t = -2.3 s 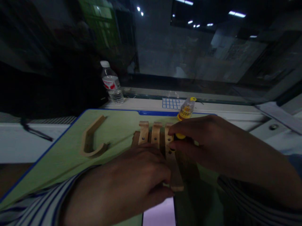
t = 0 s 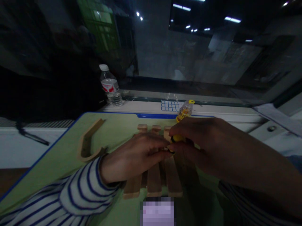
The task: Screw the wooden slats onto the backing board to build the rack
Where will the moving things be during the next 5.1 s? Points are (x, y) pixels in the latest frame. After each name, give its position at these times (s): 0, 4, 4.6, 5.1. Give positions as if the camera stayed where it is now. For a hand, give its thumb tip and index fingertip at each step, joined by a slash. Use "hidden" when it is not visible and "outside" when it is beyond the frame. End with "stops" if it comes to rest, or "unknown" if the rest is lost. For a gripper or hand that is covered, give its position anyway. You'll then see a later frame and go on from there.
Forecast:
right hand: (173, 148)/(174, 145) (175, 149)/(169, 149) unknown

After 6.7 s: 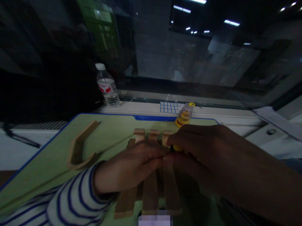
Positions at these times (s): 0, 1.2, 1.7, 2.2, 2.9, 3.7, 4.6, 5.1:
yellow and black screwdriver: (176, 149) (173, 151) (174, 149) (173, 149) (175, 148) (173, 156) (178, 145) (172, 152)
left hand: (170, 158)/(174, 171) (169, 159)/(179, 162) (173, 161)/(174, 165) (169, 160)/(176, 165) (170, 162)/(177, 166) (164, 163)/(170, 164) (173, 163)/(176, 156) (173, 162)/(171, 162)
right hand: (175, 157)/(164, 154) (175, 156)/(162, 151) (174, 161)/(162, 155) (169, 157)/(167, 154) (170, 155)/(167, 151) (184, 155)/(169, 159) (172, 155)/(179, 153) (181, 161)/(166, 150)

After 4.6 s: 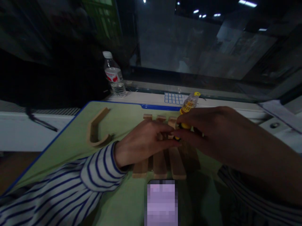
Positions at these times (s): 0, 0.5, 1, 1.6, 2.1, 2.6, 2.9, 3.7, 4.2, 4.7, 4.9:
yellow and black screwdriver: (183, 127) (179, 131) (177, 132) (178, 132) (177, 133) (178, 132) (179, 132) (177, 134) stops
left hand: (178, 144)/(180, 139) (177, 143)/(175, 144) (177, 143)/(176, 145) (172, 187)/(167, 180) (173, 181)/(170, 183) (157, 143)/(161, 147) (152, 142)/(163, 140) (150, 142)/(161, 145) stops
right hand: (177, 135)/(184, 135) (186, 138)/(173, 129) (187, 134)/(172, 135) (185, 131)/(170, 128) (183, 133)/(175, 138) (183, 133)/(172, 131) (183, 132)/(173, 130) (183, 134)/(171, 130) (179, 135)/(173, 133) (178, 136)/(167, 136) (179, 136)/(164, 131)

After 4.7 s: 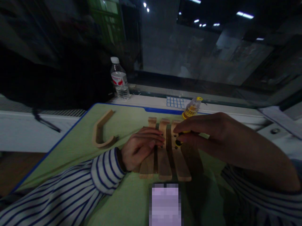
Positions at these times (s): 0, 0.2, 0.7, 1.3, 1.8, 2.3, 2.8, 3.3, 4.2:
left hand: (154, 144)/(166, 148) (155, 144)/(166, 148) (157, 144)/(166, 148) (157, 144)/(165, 148) (157, 144)/(165, 148) (157, 143)/(165, 148) (156, 144)/(164, 148) (157, 143)/(165, 149) (173, 186)/(173, 183)
right hand: (184, 139)/(173, 139) (185, 139)/(170, 133) (187, 136)/(171, 133) (184, 140)/(169, 132) (187, 140)/(169, 138) (185, 141)/(177, 144) (184, 142)/(168, 139) (187, 143)/(166, 140) (182, 141)/(176, 144)

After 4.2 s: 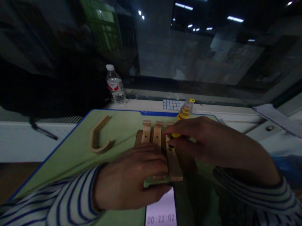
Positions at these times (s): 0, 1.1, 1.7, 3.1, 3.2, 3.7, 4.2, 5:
left hand: (167, 186)/(167, 184) (172, 184)/(172, 177) (175, 183)/(180, 175) (177, 185)/(181, 177) (176, 185)/(181, 177) (177, 185)/(180, 177) (176, 183)/(180, 175) (177, 190)/(181, 181)
right hand: (174, 143)/(169, 146) (174, 143)/(167, 146) (177, 143)/(167, 145) (180, 143)/(161, 133) (180, 142)/(161, 137) (176, 143)/(168, 136) (173, 142)/(166, 139) (173, 142)/(172, 144)

